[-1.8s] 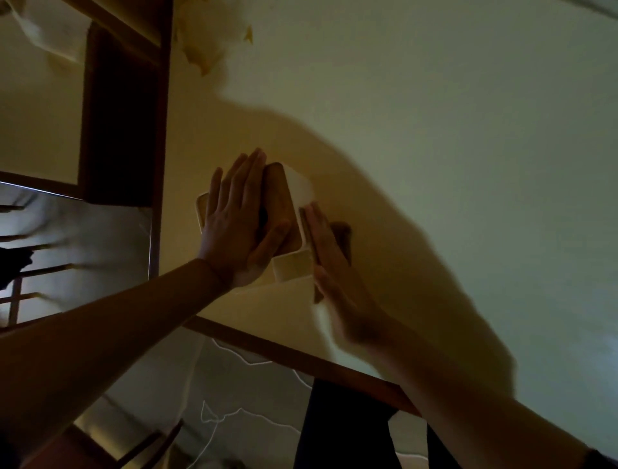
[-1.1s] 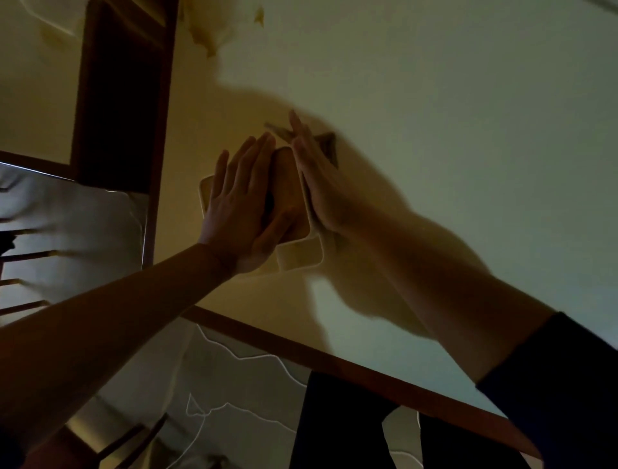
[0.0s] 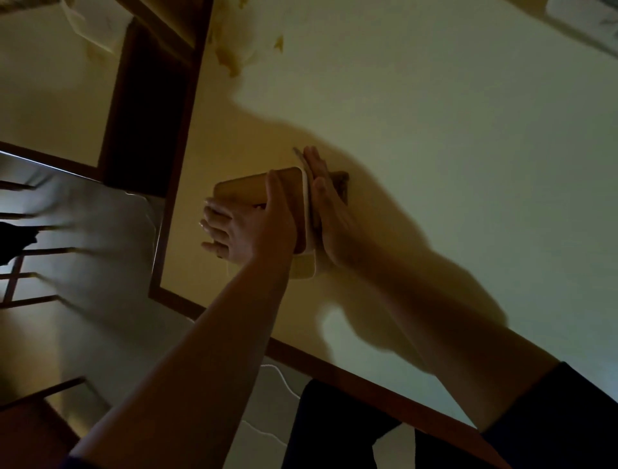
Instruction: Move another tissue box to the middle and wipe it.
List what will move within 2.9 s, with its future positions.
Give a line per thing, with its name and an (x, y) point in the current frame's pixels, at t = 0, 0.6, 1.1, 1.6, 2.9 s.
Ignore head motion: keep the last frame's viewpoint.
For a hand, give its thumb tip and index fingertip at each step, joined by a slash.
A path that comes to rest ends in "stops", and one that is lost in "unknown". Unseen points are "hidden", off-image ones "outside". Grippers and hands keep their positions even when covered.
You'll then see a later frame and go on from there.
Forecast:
white tissue box with wooden lid: (267, 219) (281, 243) stops
folded brown cloth: (325, 195) (347, 276) (345, 268) (343, 260) (333, 221)
left hand: (267, 175)/(205, 202) (320, 248)/(280, 177) (320, 248)/(286, 179) (309, 237)/(283, 177) (310, 238)/(284, 178)
right hand: (315, 180)/(306, 149) (338, 286)/(333, 235) unknown

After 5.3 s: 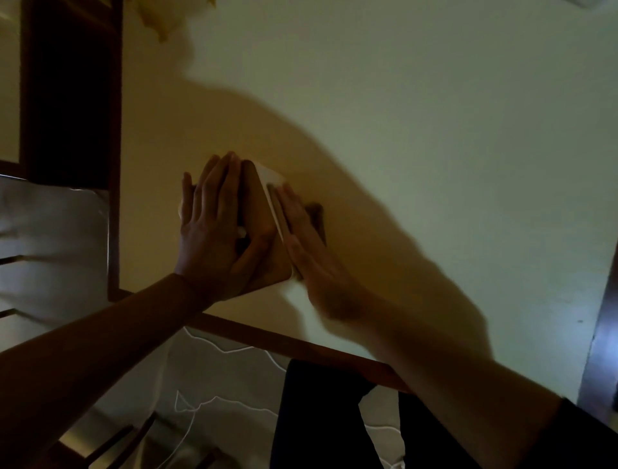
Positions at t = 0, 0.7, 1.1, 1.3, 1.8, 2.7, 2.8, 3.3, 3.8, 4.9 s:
white tissue box with wooden lid: (242, 228) (237, 226) (227, 225) (233, 228) (245, 242) (243, 239) (242, 240) (247, 239) (243, 237) (242, 236)
folded brown cloth: (301, 224) (279, 173) (280, 177) (300, 204) (302, 204) (303, 213) (294, 184) (320, 264) (292, 185) (292, 189)
left hand: (271, 217)/(230, 155) (263, 196)/(170, 189) (241, 188)/(174, 196) (263, 216)/(205, 172) (281, 259)/(247, 192) (279, 261)/(245, 191) (281, 261)/(247, 191) (281, 259)/(245, 191) stops
right hand: (286, 234)/(281, 192) (260, 170)/(263, 134) (266, 182)/(257, 142) (294, 214)/(279, 177) (284, 204)/(280, 161) (290, 212)/(283, 172) (276, 178)/(270, 142) (307, 272)/(301, 228) (267, 181)/(263, 147) (274, 181)/(269, 145)

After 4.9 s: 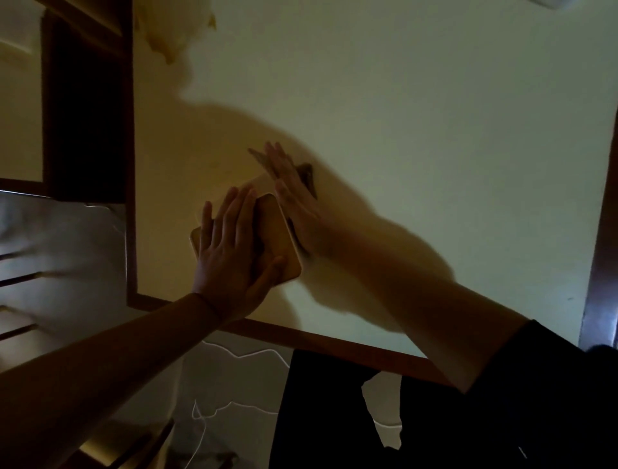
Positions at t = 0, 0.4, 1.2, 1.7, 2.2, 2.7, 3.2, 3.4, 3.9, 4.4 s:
white tissue box with wooden lid: (249, 234) (251, 236) (246, 236) (249, 244) (245, 246) (243, 280) (229, 276) (235, 273) (201, 277) (136, 282)
folded brown cloth: (293, 189) (325, 270) (303, 206) (325, 256) (422, 201) (382, 267) (382, 272) stops
left hand: (283, 251)/(247, 191) (285, 250)/(248, 190) (281, 249)/(247, 191) (278, 250)/(250, 194) (298, 292)/(252, 196) (249, 334)/(280, 253) (244, 302)/(237, 231) (264, 285)/(223, 220) (216, 285)/(193, 222) (140, 278)/(126, 227)
right hand: (276, 183)/(270, 151) (311, 278)/(309, 232) (269, 211)/(279, 168) (313, 280)/(308, 238) (416, 238)/(413, 203) (331, 296)/(338, 277) (272, 299)/(282, 263) (283, 295)/(288, 250) (244, 303)/(251, 254) (123, 320)/(142, 267)

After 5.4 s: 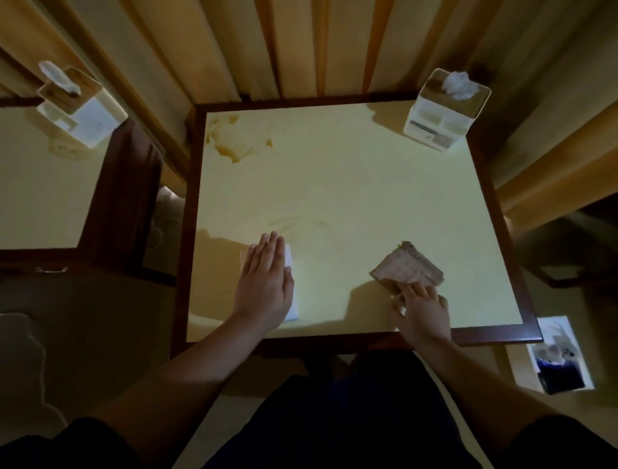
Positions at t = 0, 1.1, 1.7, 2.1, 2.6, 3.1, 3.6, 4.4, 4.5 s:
white tissue box with wooden lid: (271, 282) (281, 277) (283, 275) (283, 277) stops
folded brown cloth: (407, 271) (299, 272) (299, 268) (298, 274) (302, 295) (297, 272) (301, 283) (303, 292) (304, 297)
right hand: (392, 301)/(398, 284) (303, 273)/(294, 272) (295, 272)/(291, 246) (295, 279)/(295, 256) (298, 304)/(293, 276) (294, 271)/(293, 252) (300, 290)/(293, 264) (299, 299)/(297, 275) (298, 305)/(296, 280)

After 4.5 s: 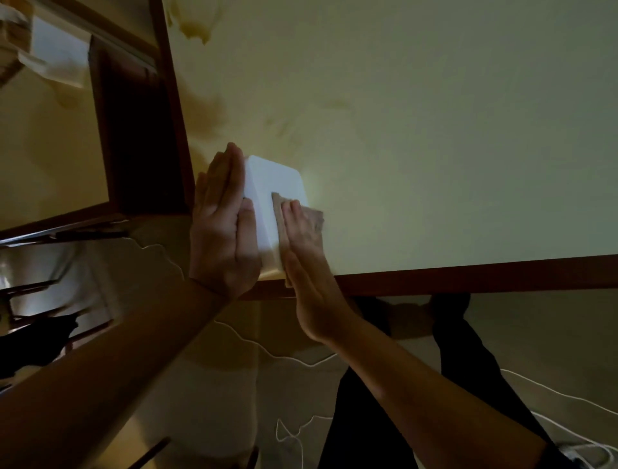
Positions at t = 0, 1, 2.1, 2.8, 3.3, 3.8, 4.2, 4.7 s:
white tissue box with wooden lid: (262, 215) (260, 215) (255, 213) (262, 211) (260, 216) (261, 216) (242, 227) (265, 212)
folded brown cloth: (297, 234) (302, 237) (284, 205) (294, 242) (443, 157) (435, 190) (427, 191) (427, 191)
left hand: (243, 200)/(231, 150) (243, 198)/(230, 148) (236, 194)/(231, 152) (240, 194)/(234, 154) (243, 208)/(238, 163) (249, 204)/(238, 156) (183, 214)/(180, 191) (223, 215)/(211, 182)
right hand: (290, 247)/(288, 209) (292, 250)/(290, 212) (278, 216)/(274, 179) (287, 262)/(285, 216) (459, 178)/(441, 167) (350, 243)/(347, 211) (200, 232)/(203, 174) (225, 253)/(240, 160)

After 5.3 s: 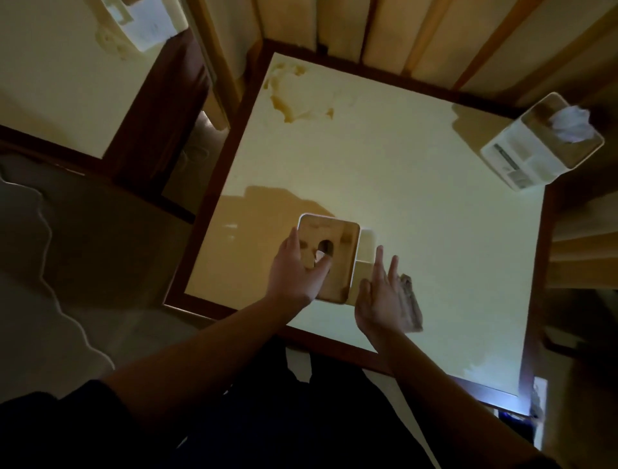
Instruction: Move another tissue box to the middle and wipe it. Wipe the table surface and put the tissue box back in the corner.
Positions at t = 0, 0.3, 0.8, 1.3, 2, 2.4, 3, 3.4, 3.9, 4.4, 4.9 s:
white tissue box with wooden lid: (331, 258) (388, 232) (422, 218) (415, 218) stops
folded brown cloth: (406, 304) (406, 304) (406, 304) (390, 303) (303, 304) (252, 252) (280, 254) (349, 297) (297, 196) (363, 241) (278, 207)
left hand: (328, 252)/(299, 226) (402, 229)/(368, 193) (430, 223)/(403, 177) (314, 273)/(311, 234) (223, 259)/(216, 228) (214, 249)/(207, 224) (231, 244)/(222, 212) (242, 244)/(229, 211) (245, 242)/(230, 209) (242, 242)/(230, 210) (240, 240)/(230, 211)
right hand: (366, 277)/(384, 248) (412, 252)/(427, 241) (436, 235)/(465, 223) (381, 318)/(382, 287) (279, 318)/(299, 287) (226, 263)/(247, 235) (260, 261)/(275, 235) (327, 300)/(352, 282) (279, 200)/(300, 179) (341, 244)/(368, 232) (258, 210)/(277, 188)

